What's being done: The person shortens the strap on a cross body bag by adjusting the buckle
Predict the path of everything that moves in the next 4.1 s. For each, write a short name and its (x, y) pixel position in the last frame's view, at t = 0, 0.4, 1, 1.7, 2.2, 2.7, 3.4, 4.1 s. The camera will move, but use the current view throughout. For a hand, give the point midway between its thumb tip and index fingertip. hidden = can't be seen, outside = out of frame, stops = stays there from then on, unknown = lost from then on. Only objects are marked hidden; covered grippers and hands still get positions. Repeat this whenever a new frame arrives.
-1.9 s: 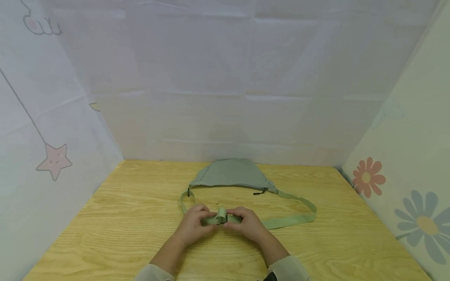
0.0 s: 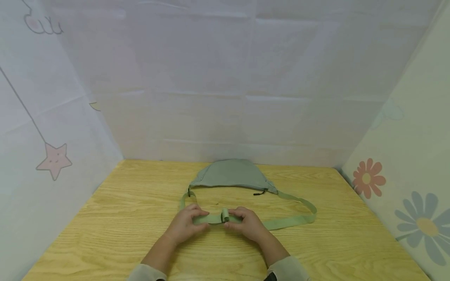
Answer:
left hand: (213, 221) (209, 221) (203, 220) (200, 219) (215, 220) (228, 219) stops

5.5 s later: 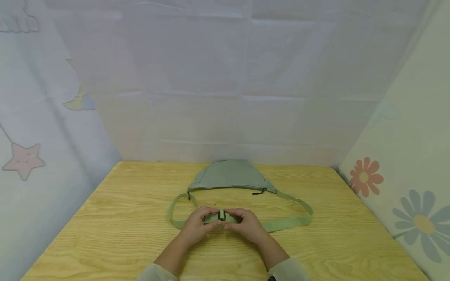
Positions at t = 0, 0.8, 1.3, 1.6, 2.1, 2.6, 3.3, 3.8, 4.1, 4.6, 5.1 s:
right hand: (228, 219) (232, 218) (230, 218) (229, 218) (228, 218) (231, 223) (235, 218) (233, 218) (233, 218) (232, 218) (236, 225)

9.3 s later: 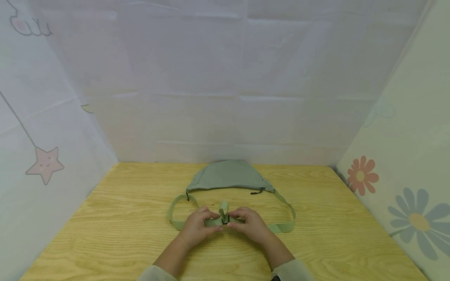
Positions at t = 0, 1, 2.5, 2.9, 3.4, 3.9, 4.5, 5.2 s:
left hand: (226, 225) (217, 225) (202, 225) (200, 224) (195, 224) (198, 220) (227, 223) (228, 221)

